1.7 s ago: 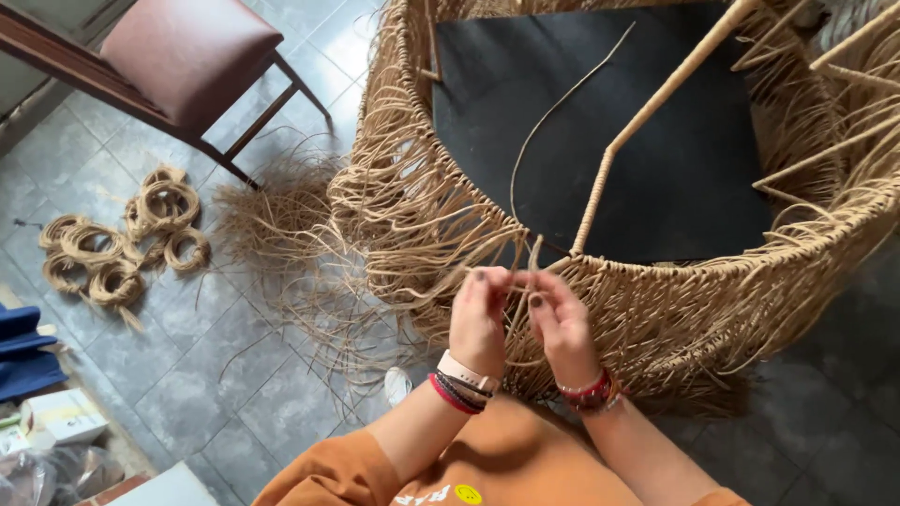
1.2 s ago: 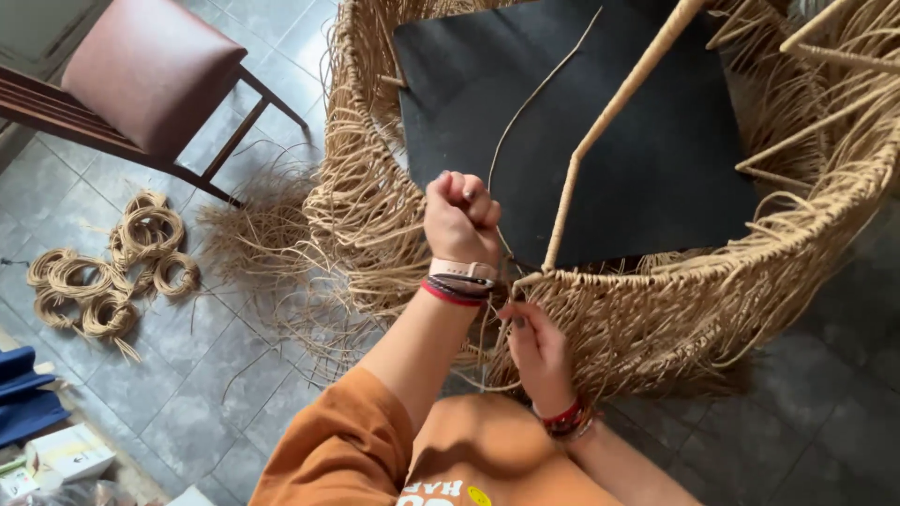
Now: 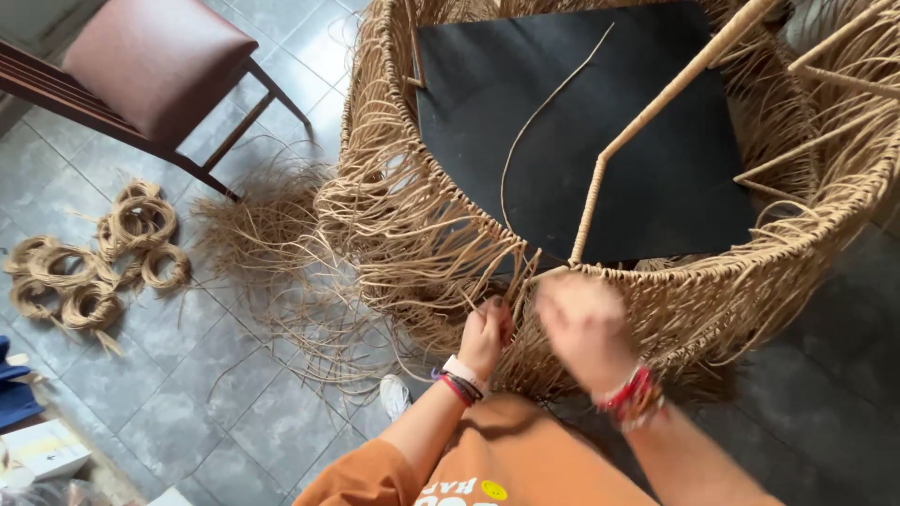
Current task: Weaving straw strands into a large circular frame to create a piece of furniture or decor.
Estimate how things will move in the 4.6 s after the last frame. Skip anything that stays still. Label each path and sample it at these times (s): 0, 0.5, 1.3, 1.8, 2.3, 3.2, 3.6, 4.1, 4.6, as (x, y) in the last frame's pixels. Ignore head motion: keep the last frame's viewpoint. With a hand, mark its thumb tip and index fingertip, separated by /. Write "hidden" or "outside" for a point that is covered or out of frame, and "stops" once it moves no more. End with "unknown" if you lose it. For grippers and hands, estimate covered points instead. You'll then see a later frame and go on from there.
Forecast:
tan straw strand: (523, 285) (517, 311) hidden hidden hidden hidden hidden hidden hidden
left hand: (497, 305)/(505, 336) (348, 336)/(359, 338) outside outside outside outside outside outside outside
right hand: (540, 315)/(538, 307) (540, 280)/(541, 260) outside outside outside outside outside outside outside

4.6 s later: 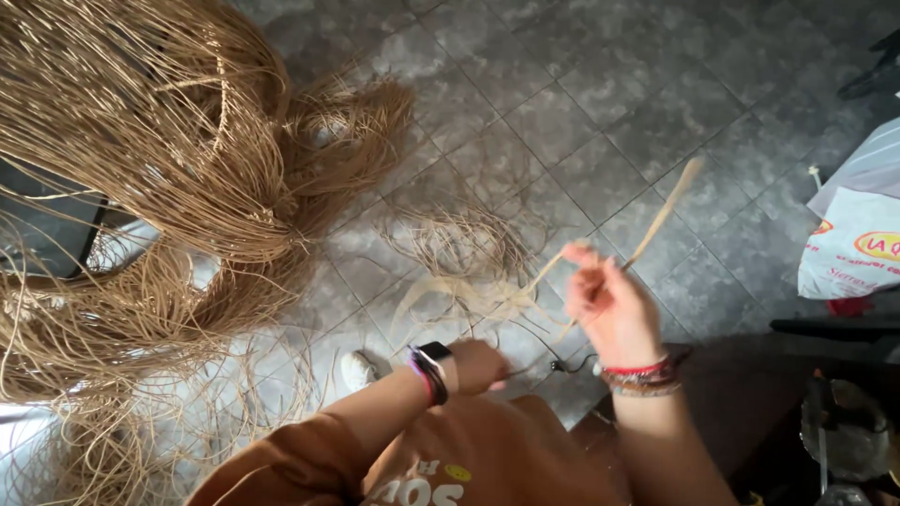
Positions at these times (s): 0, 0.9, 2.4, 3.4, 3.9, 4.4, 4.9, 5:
tan straw strand: (541, 274) (513, 277) (486, 279) (531, 310) (519, 282) (471, 269) (352, 277) (308, 255)
left hand: (507, 387)/(492, 379) (506, 269)/(524, 282) (486, 242)/(508, 239) (536, 272)/(564, 285) (423, 227)/(433, 243) (394, 292)/(396, 277) (329, 300)/(323, 269) (238, 327)/(253, 308)
right hand: (609, 257)/(567, 249) (545, 326)/(524, 337) (530, 318)/(514, 333) (527, 328)/(514, 357) (595, 317)/(589, 321) (542, 272)/(530, 276) (370, 266)/(377, 275) (379, 228)/(376, 235)

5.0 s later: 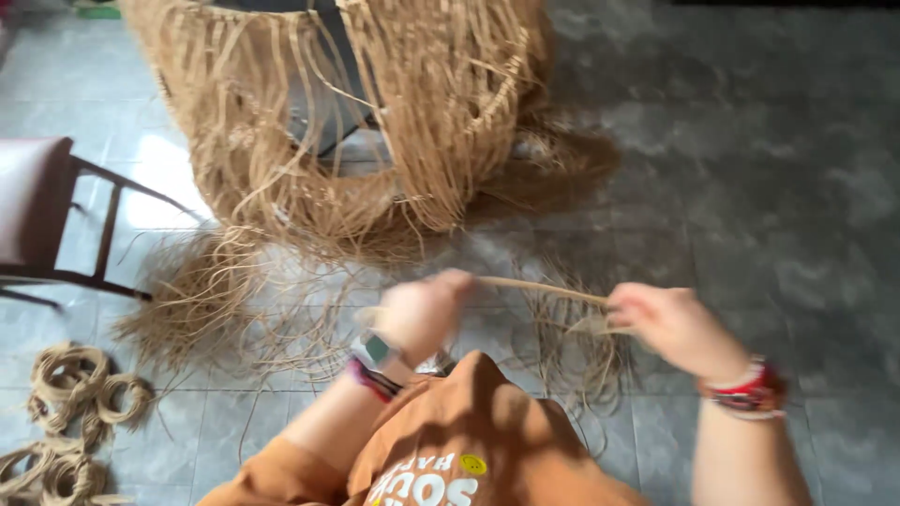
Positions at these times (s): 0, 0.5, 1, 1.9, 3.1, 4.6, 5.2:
tan straw strand: (541, 288) (433, 232) (383, 174) (375, 70) (296, 3) (353, 34) (353, 60)
left hand: (450, 304)/(465, 296) (375, 268)/(398, 244) (340, 223)/(347, 202) (369, 78)/(357, 54) (355, 62)/(338, 31) (371, 62)/(367, 50) (353, 81)/(336, 86)
right hand: (619, 311)/(607, 311) (473, 236)/(470, 245) (418, 161)/(421, 172) (384, 68)/(388, 78) outside (368, 38)/(363, 50) (360, 50)/(357, 52)

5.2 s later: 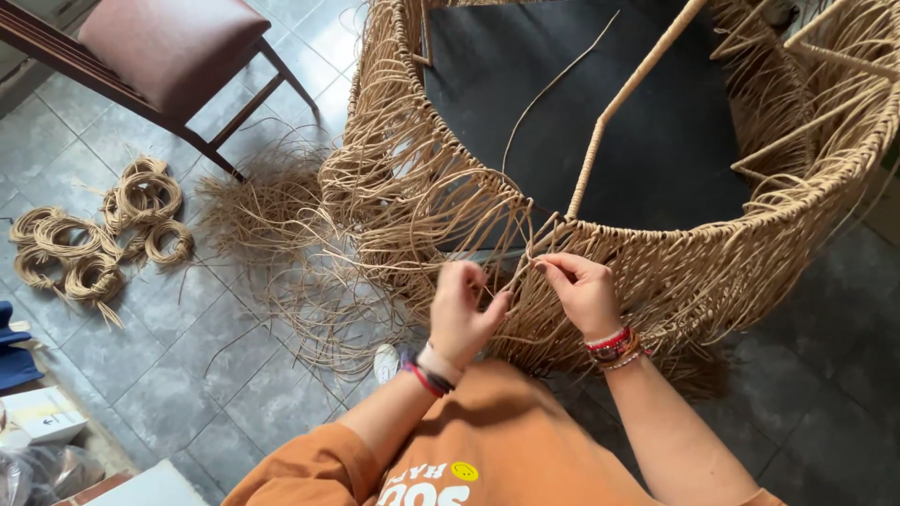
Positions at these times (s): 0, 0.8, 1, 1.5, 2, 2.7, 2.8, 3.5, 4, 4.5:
tan straw strand: (523, 270) (516, 279) (528, 268) (526, 260) (524, 265) (517, 267) (520, 260) (521, 249) (533, 237) (537, 237)
left hand: (505, 295)/(483, 288) (534, 347)/(524, 349) (534, 317)/(537, 316) (538, 333)/(538, 324) (526, 327)/(526, 337) (515, 337)/(510, 339) (534, 303)/(539, 309) (520, 306)/(523, 311) (504, 231)/(522, 225) (493, 108)/(497, 141)
right hand: (540, 262)/(535, 260) (536, 260)/(530, 258) (534, 260)/(527, 258) (533, 264)/(525, 260) (529, 266)/(521, 261) (523, 260)/(515, 255) (524, 260)/(517, 254) (519, 258)/(513, 254) (528, 257)/(511, 265) (544, 288)/(529, 288)

